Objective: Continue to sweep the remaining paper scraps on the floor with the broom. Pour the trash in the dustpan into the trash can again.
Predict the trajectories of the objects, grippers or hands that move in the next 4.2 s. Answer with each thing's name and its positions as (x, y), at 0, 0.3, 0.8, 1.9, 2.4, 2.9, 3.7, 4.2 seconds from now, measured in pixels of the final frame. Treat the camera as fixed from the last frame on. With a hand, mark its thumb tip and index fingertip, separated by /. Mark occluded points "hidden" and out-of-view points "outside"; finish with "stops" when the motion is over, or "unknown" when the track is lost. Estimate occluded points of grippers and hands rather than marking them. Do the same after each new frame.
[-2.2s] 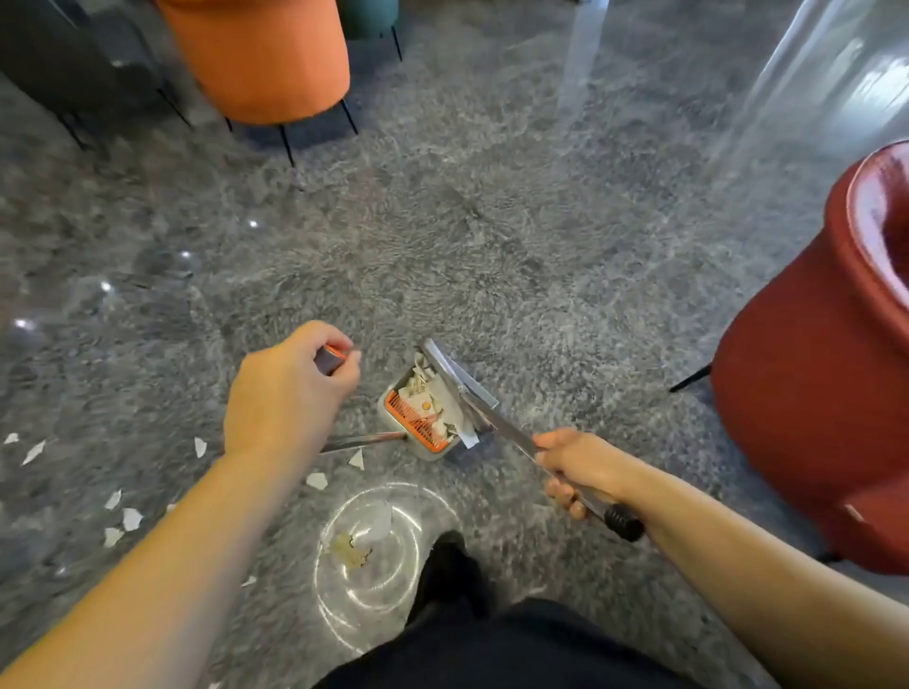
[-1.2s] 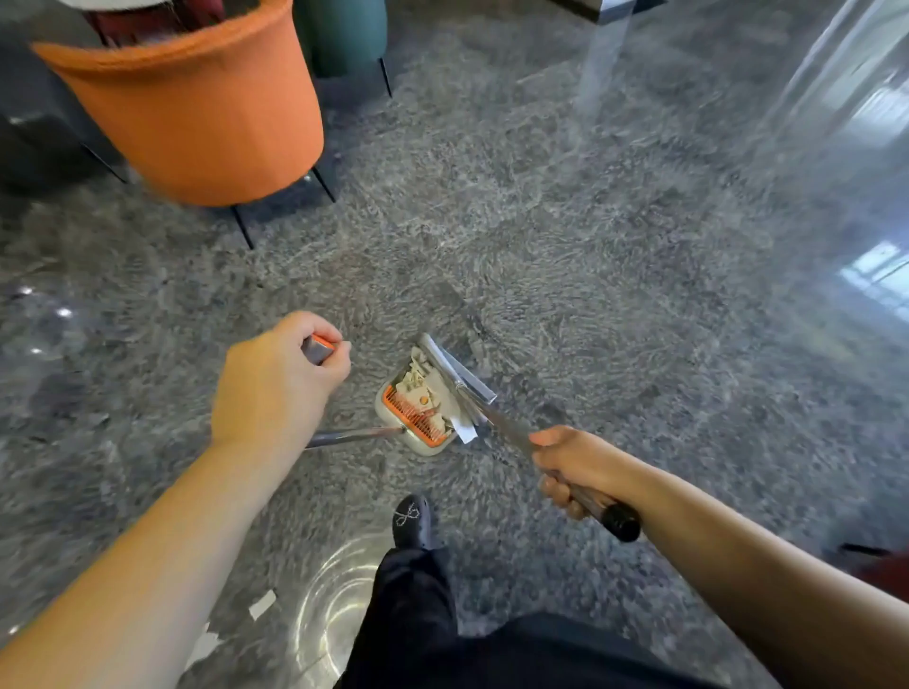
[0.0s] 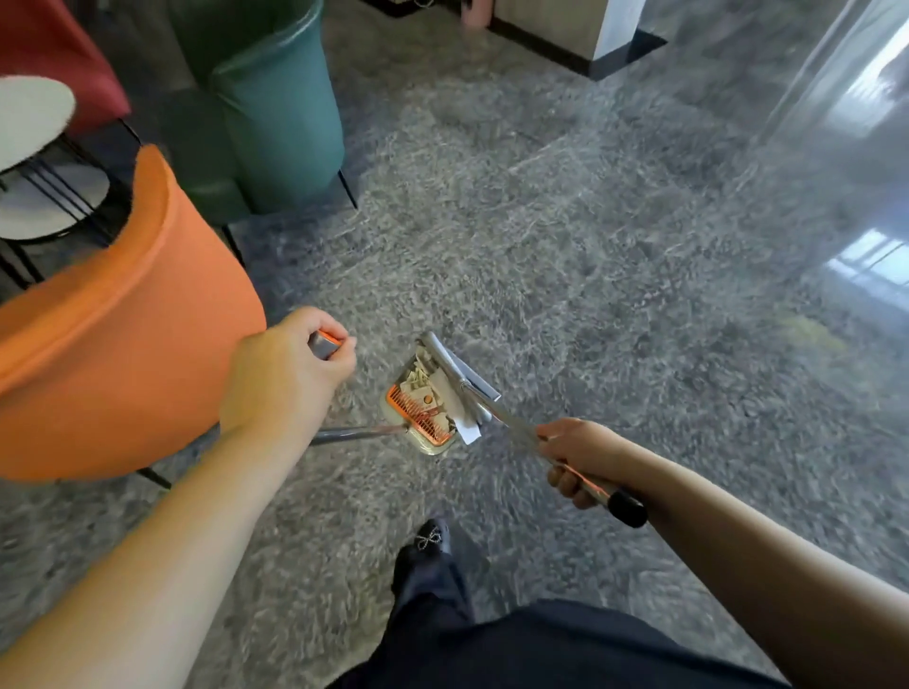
gray long-handled dustpan with orange comb: (418, 418) (421, 234) (459, 72) outside outside outside outside outside
gray broom with metal handle: (506, 418) (493, 276) (507, 120) outside outside outside outside outside
pile of paper scraps and wrappers: (430, 396) (434, 222) (468, 64) outside outside outside outside outside
left hand: (352, 339)/(344, 343) (384, 179)/(377, 178) (428, 32)/(422, 33) outside outside outside outside outside
right hand: (544, 444)/(530, 447) (524, 300)/(504, 302) (530, 131)/(517, 134) outside outside outside outside outside

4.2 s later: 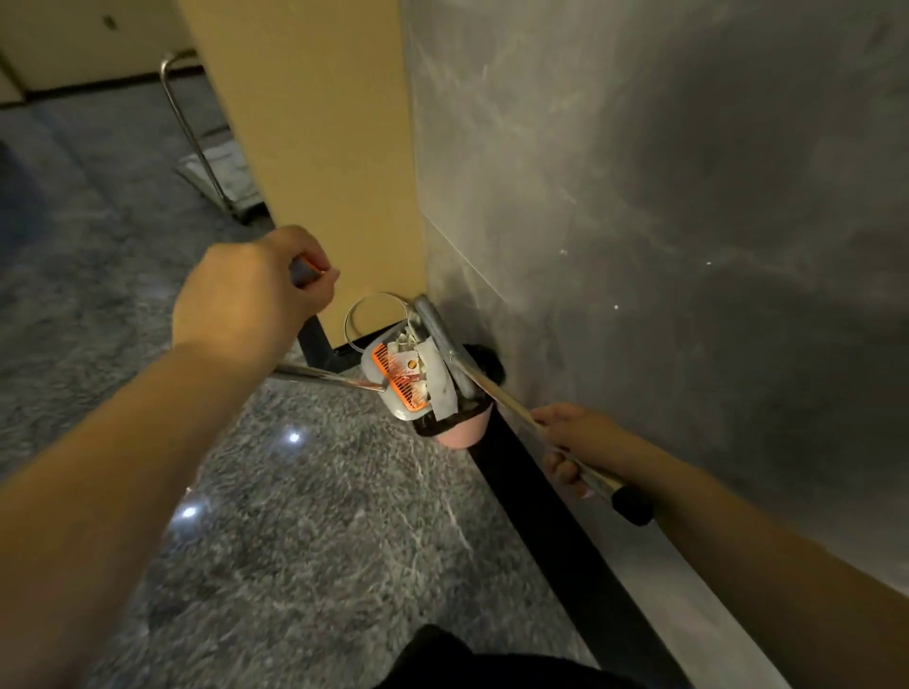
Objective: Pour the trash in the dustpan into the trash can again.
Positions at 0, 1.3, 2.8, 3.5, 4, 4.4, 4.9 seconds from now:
gray long-handled dustpan with orange comb: (396, 378) (527, 323) (573, 310) (580, 317) (564, 328) (564, 317) (553, 308)
gray broom with metal handle: (500, 395) (600, 363) (629, 369) (620, 368) (628, 367) (616, 366) (623, 359)
pile of paper scraps and wrappers: (416, 368) (468, 347) (493, 346) (501, 351) (487, 350) stops
left hand: (332, 268)/(319, 263) (507, 244)/(491, 231) (563, 276)/(545, 266) (575, 269)/(553, 255) (572, 280)/(552, 269) (572, 267)/(555, 252) (559, 259)/(541, 246)
right hand: (548, 430)/(525, 411) (644, 385)/(622, 379) (655, 410)/(648, 400) (646, 404)/(628, 392) (649, 405)/(648, 403) (650, 405)/(629, 402) (648, 398)/(644, 392)

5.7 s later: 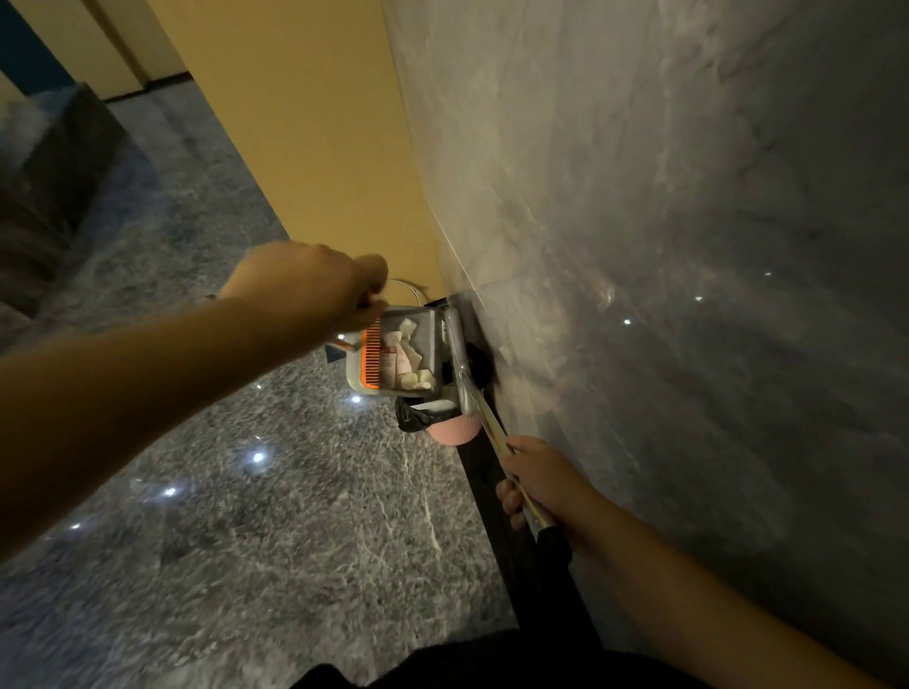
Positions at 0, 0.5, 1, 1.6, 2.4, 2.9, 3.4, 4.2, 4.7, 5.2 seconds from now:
gray long-handled dustpan with orange comb: (376, 354) (372, 368) (373, 359) (373, 355) (308, 382) (304, 483) (364, 385) (353, 365) (287, 419) (241, 479)
gray broom with metal handle: (486, 412) (486, 416) (487, 415) (483, 415) (480, 430) (471, 444) (477, 428) (434, 447) (418, 478) (397, 433)
pile of paper scraps and wrappers: (406, 362) (417, 369) (438, 395) stops
left hand: (382, 295)/(369, 277) (402, 305)/(389, 282) (387, 290)/(374, 272) (355, 260)/(336, 240) (222, 246)/(197, 226) (220, 349)/(192, 326) (352, 302)/(329, 289) (312, 280)/(288, 264) (236, 316)/(208, 304) (134, 388)/(109, 382)
right hand: (507, 462)/(495, 440) (504, 464)/(492, 439) (503, 460)/(491, 448) (504, 463)/(491, 446) (503, 475)/(487, 466) (497, 486)/(484, 476) (499, 466)/(485, 459) (459, 485)/(445, 469) (442, 517)/(424, 505) (439, 469)/(418, 454)

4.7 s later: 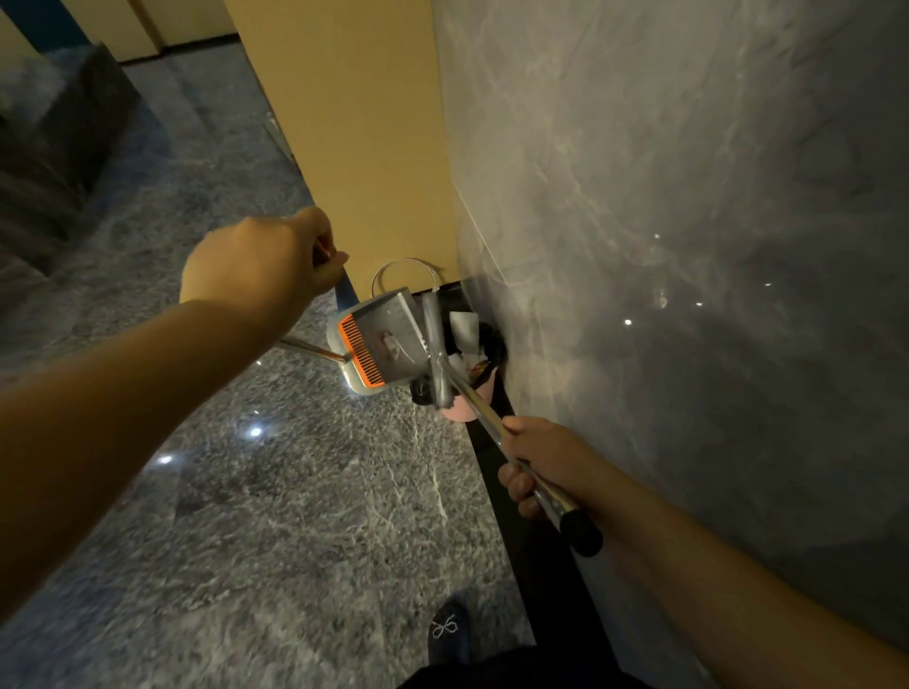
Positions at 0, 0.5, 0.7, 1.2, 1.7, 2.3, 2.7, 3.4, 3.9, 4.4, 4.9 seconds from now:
gray long-handled dustpan with orange comb: (375, 345) (333, 394) (317, 389) (326, 341) (350, 339) (358, 371) (354, 427) (361, 414) (341, 436) (377, 445) (323, 524)
gray broom with metal handle: (480, 408) (460, 371) (458, 343) (462, 289) (472, 309) (473, 351) (470, 360) (461, 374) (454, 375) (458, 390) (420, 418)
left hand: (342, 249)/(316, 239) (253, 305)/(227, 300) (240, 297)/(215, 294) (272, 243)/(253, 242) (307, 252)/(290, 249) (302, 275)/(282, 275) (276, 329)/(252, 330) (303, 306)/(276, 304) (255, 314)/(231, 317) (271, 345)/(252, 354) (182, 421)/(164, 434)
right hand: (500, 442)/(485, 430) (496, 404)/(479, 389) (487, 375)/(476, 364) (484, 322)/(478, 308) (493, 348)/(484, 334) (500, 393)/(492, 373) (504, 406)/(490, 383) (499, 413)/(485, 394) (495, 414)/(481, 395) (502, 427)/(484, 417) (464, 457)/(442, 434)

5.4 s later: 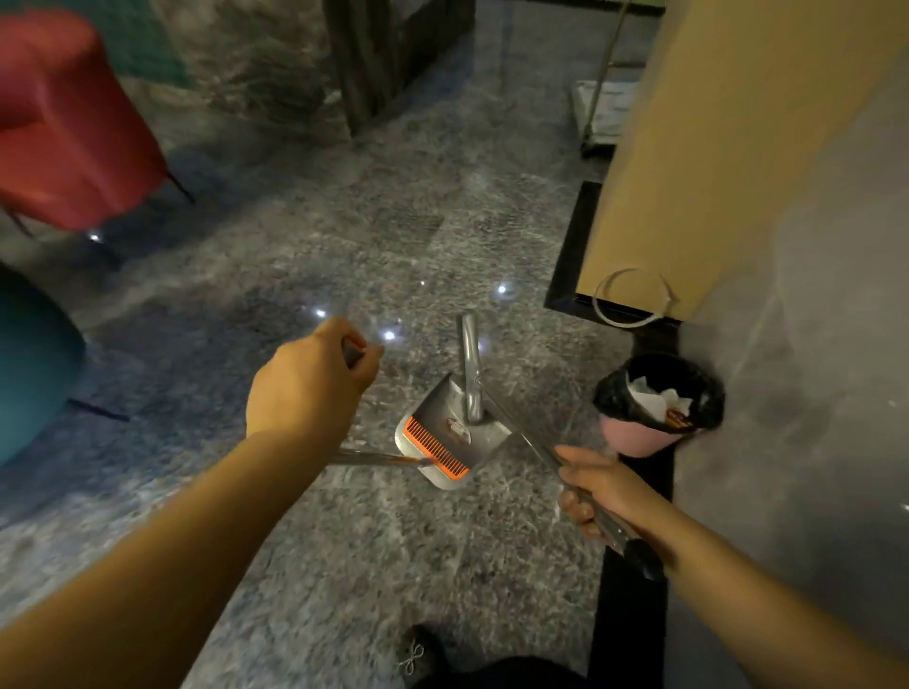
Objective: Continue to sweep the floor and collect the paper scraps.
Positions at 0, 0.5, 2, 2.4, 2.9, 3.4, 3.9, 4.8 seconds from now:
gray long-handled dustpan with orange comb: (445, 438) (118, 478) outside outside hidden hidden hidden hidden
gray broom with metal handle: (528, 435) (248, 463) outside outside outside outside hidden hidden
left hand: (375, 340)/(358, 351) (2, 441)/outside outside unknown
right hand: (561, 472)/(552, 443) (296, 480)/(274, 479) outside outside outside outside unknown

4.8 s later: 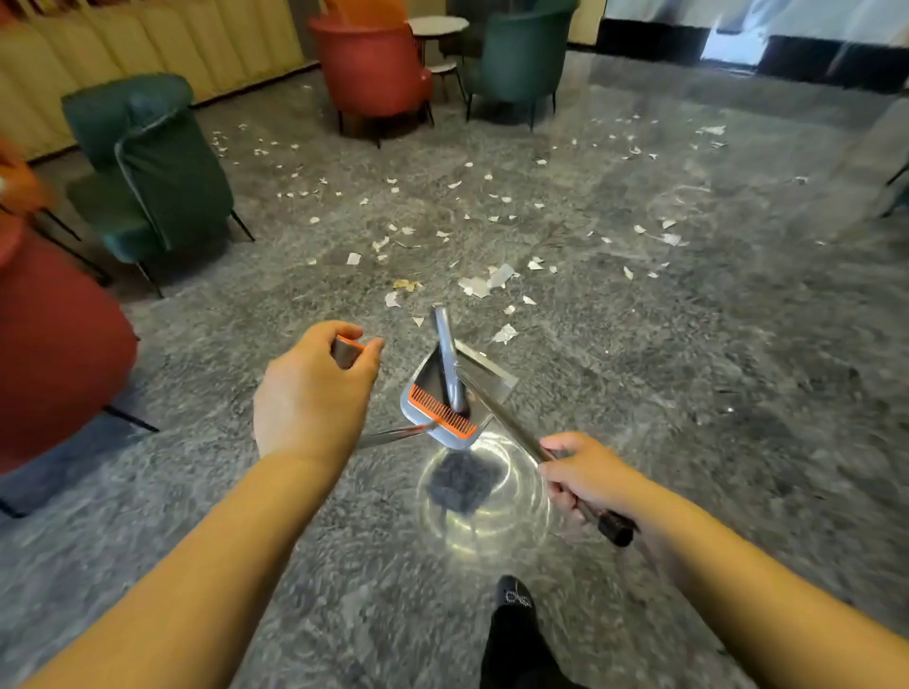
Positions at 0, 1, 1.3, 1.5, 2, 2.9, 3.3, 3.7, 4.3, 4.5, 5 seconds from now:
gray long-handled dustpan with orange comb: (445, 405) (340, 132) (331, 106) (315, 87) (267, 64) (243, 32) (230, 24) (238, 14) outside stops
gray broom with metal handle: (507, 422) (383, 174) (368, 145) (350, 126) (303, 100) (272, 64) (257, 52) (262, 39) (261, 23) (258, 20) (267, 15)
left hand: (377, 335)/(360, 332) (304, 107)/(299, 112) (298, 85)/(294, 90) (283, 69)/(278, 74) (246, 49)/(241, 52) (224, 21)/(220, 24) (214, 13)/(210, 16) (222, 3)/(219, 6) outside outside outside
right hand: (540, 469)/(534, 445) (401, 189)/(396, 187) (385, 153)/(382, 156) (366, 130)/(369, 136) (318, 106)/(316, 105) (283, 64)/(285, 71) (267, 55)/(264, 55) (269, 41)/(267, 43) (269, 23)/(269, 27) (264, 21)/(264, 25) (272, 18)/(271, 18)

